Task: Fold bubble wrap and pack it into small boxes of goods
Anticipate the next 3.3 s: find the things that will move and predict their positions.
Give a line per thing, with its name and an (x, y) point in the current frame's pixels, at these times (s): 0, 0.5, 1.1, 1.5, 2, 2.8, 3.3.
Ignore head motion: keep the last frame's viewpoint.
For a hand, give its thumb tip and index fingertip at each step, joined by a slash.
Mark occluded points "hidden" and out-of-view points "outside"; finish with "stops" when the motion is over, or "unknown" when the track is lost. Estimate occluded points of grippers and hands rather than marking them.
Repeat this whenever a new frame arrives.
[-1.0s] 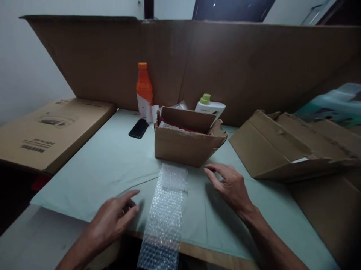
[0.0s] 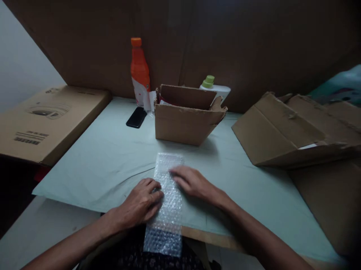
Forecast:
long bubble wrap strip: (168, 201) (168, 197) (164, 190) (167, 191) (167, 183) (166, 180) (168, 184)
left hand: (158, 203)/(164, 199) (158, 200)/(163, 196) (128, 222)/(152, 211) (151, 209)/(157, 190) (157, 213)/(161, 194) (156, 199)/(162, 186) (158, 195)/(162, 179)
right hand: (178, 175)/(170, 170) (168, 171)/(161, 162) (189, 247)/(167, 239) (186, 216)/(183, 204) (176, 214)/(167, 208) (180, 204)/(176, 193) (181, 200)/(176, 191)

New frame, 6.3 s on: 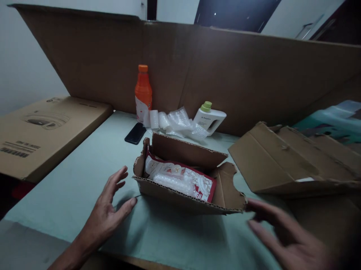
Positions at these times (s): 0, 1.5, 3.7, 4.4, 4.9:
long bubble wrap strip: (172, 182) (163, 192) hidden hidden hidden
small cardboard box with red and white packet: (186, 180) (169, 188) hidden hidden (66, 92)
small cardboard box with white and purple packs: (274, 163) (274, 163) (274, 163) (279, 164) (217, 198)
left hand: (133, 192)/(127, 167) (129, 215)/(122, 171) (144, 168)/(147, 156) (152, 183)/(155, 167) (163, 199)/(159, 167)
right hand: (235, 217)/(235, 197) (188, 196)/(187, 194) unknown

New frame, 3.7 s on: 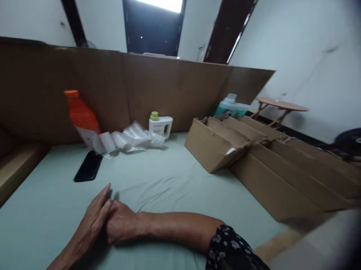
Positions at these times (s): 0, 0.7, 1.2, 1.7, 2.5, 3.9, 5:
small cardboard box with white and purple packs: (212, 145) (213, 146) (180, 200) (170, 183) (156, 159) (147, 160) (147, 160)
narrow bubble wrap strip: (107, 143) (107, 143) (107, 143) (107, 143) (108, 139) (127, 223) (155, 224)
left hand: (108, 204)/(109, 187) (123, 215)/(123, 195) (138, 230)/(121, 197) (140, 218)/(133, 191) (114, 140)/(111, 138) (107, 224)/(107, 210) (128, 246)/(136, 231)

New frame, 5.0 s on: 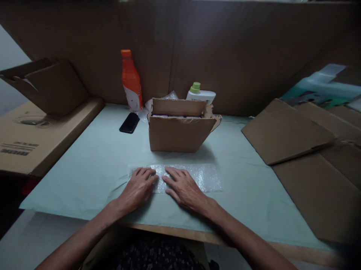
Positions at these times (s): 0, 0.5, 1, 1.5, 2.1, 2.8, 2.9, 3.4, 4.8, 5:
narrow bubble wrap strip: (175, 178) (174, 180) (144, 177) (141, 178) (145, 179) (150, 185) (151, 186) (166, 163) (179, 115) (182, 113)
left hand: (152, 183)/(159, 178) (145, 186)/(154, 180) (144, 177)/(139, 163) (121, 178)/(125, 164) (125, 176)/(127, 169) (130, 184)/(125, 166) (132, 184)/(131, 170) (142, 164)/(149, 166) (170, 111)/(172, 117) (157, 108)/(159, 102)
right hand: (168, 188)/(162, 179) (211, 177)/(214, 178) (148, 192)/(148, 167) (157, 180)/(154, 174) (169, 171)/(169, 169) (171, 183)/(169, 166) (171, 189)/(164, 181) (185, 157)/(186, 147) (193, 115)/(198, 122) (221, 105)/(217, 110)

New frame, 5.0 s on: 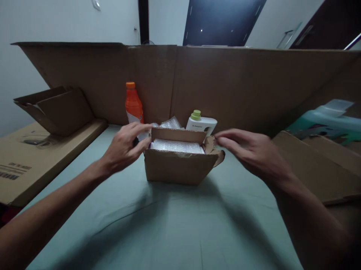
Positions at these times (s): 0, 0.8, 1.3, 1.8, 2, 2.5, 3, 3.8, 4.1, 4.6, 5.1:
small cardboard box with white and purple packs: (179, 157) (100, 158) (144, 153) (83, 161) outside outside (2, 145) stops
small cardboard box with white carton: (313, 161) hidden hidden hidden hidden hidden hidden (307, 172) (260, 182) (188, 191) (196, 167)
narrow bubble wrap strip: (177, 147) (102, 145) (148, 145) (107, 150) (26, 135) outside hidden hidden hidden hidden hidden
left hand: (150, 141)/(154, 134) (76, 185)/(72, 167) (115, 178)/(110, 154) (73, 192)/(72, 176) (2, 186)/outside outside (31, 182)/(9, 168) (145, 213)/(151, 197) (147, 209)/(147, 185) (154, 213)/(153, 184) (149, 171)/(157, 158)
right hand: (218, 141)/(214, 145) (128, 169)/(135, 160) (165, 176)/(173, 171) (130, 172)/(135, 166) (73, 153)/(72, 139) (39, 140)/(45, 122) (93, 176)/(87, 172) (311, 162)/(313, 163) (262, 179)/(262, 178) (241, 201)/(221, 199) (225, 177)/(214, 177)

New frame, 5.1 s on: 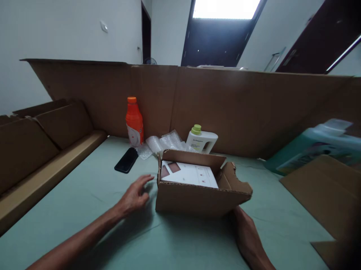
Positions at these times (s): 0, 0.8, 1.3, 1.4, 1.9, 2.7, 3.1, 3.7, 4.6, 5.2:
small cardboard box with white carton: (197, 186) (193, 186) (195, 183) (193, 182) (193, 185) (183, 178) (183, 178) (178, 180) (173, 167) (178, 161)
wide bubble wrap sheet: (156, 145) (131, 134) outside outside outside outside outside outside stops
left hand: (147, 190)/(156, 175) (117, 147)/(114, 145) outside outside (147, 219)/(149, 192) (112, 237)/(127, 208) (128, 235)/(125, 244) (149, 196)/(147, 175) unknown
right hand: (229, 199)/(216, 198) (220, 206)/(215, 202) (219, 214)/(217, 205) (221, 225)/(220, 209) (213, 222)/(215, 206) outside/(196, 255) outside (196, 207)/(197, 196) (189, 208)/(190, 199) (186, 226)/(181, 207)

